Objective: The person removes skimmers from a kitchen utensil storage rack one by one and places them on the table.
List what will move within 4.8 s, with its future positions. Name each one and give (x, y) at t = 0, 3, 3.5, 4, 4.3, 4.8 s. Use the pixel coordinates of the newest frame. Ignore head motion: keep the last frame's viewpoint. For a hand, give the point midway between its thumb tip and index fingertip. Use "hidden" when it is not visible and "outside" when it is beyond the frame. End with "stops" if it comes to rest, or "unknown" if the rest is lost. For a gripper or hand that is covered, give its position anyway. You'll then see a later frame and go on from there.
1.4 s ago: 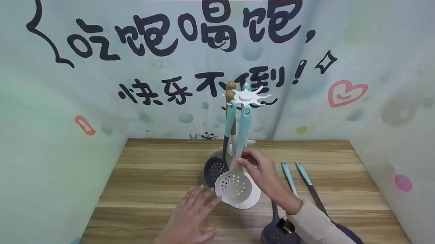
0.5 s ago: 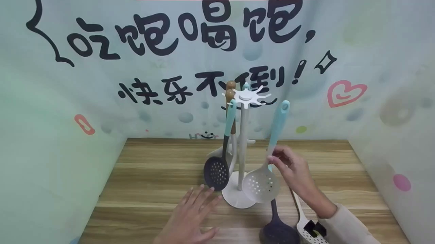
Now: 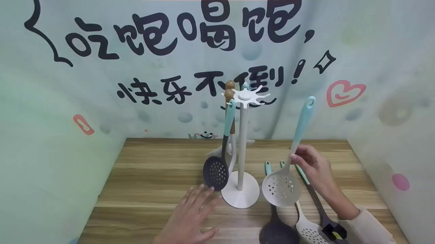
white skimmer with teal handle: hidden hidden hidden hidden (340, 201) (362, 214)

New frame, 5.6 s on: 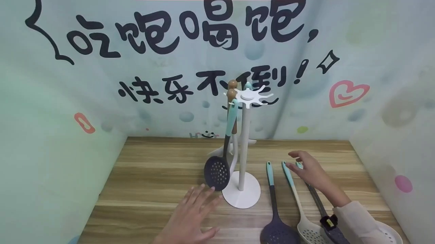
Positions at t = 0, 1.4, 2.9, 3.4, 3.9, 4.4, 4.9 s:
dark skimmer with teal handle: (226, 148) (226, 148) (226, 148) (228, 153) (231, 154) stops
left hand: (219, 207) (219, 207) (222, 169) (229, 144) (232, 144) stops
right hand: (287, 154) (240, 146) (238, 145) (240, 147) stops

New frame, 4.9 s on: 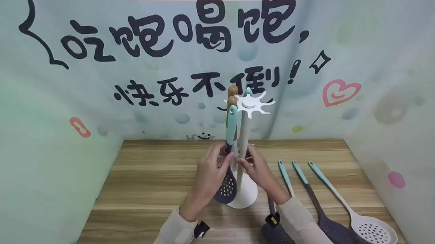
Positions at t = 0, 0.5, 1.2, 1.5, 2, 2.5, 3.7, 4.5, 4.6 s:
dark skimmer with teal handle: (228, 157) (226, 157) (209, 167) (198, 175) (185, 186) (188, 192) (200, 200) (204, 199) (204, 199)
left hand: (230, 144) (228, 146) (211, 154) (199, 159) (187, 165) (191, 173) (202, 181) stops

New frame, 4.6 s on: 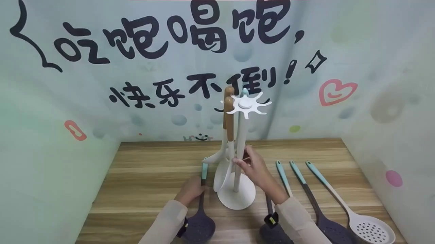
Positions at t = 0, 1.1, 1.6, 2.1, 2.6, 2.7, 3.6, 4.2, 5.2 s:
white skimmer with wooden handle: (231, 146) (231, 146) (231, 146) (231, 146) (230, 146) (230, 146) (226, 145) (220, 147) (202, 158)
left hand: (202, 183) (209, 136) (229, 138) (232, 139) (231, 139) (231, 139) (227, 139) (221, 141) (202, 150)

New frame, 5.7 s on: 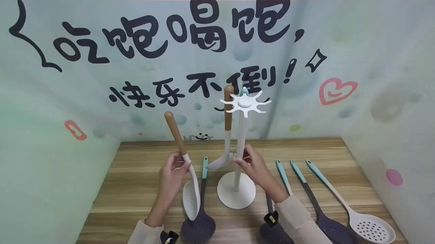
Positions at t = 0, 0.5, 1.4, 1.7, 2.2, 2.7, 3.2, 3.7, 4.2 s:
white skimmer with wooden handle: (188, 161) (178, 167) (172, 176) (174, 178) (181, 181) (184, 185) (185, 187) (184, 189) (183, 192)
left hand: (187, 153) (178, 159) (172, 169) (175, 169) (181, 173) (183, 176) (182, 179) (182, 182) (188, 172)

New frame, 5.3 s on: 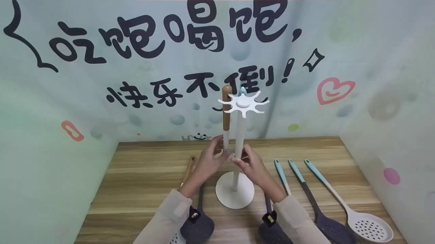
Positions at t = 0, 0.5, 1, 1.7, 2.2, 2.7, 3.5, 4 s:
white skimmer with wooden handle: (226, 136) (226, 136) (225, 136) (221, 135) (212, 137) (202, 140) (178, 144) (170, 153)
left hand: (228, 138) (227, 141) (227, 141) (223, 141) (216, 142) (205, 143) (181, 148) (172, 156)

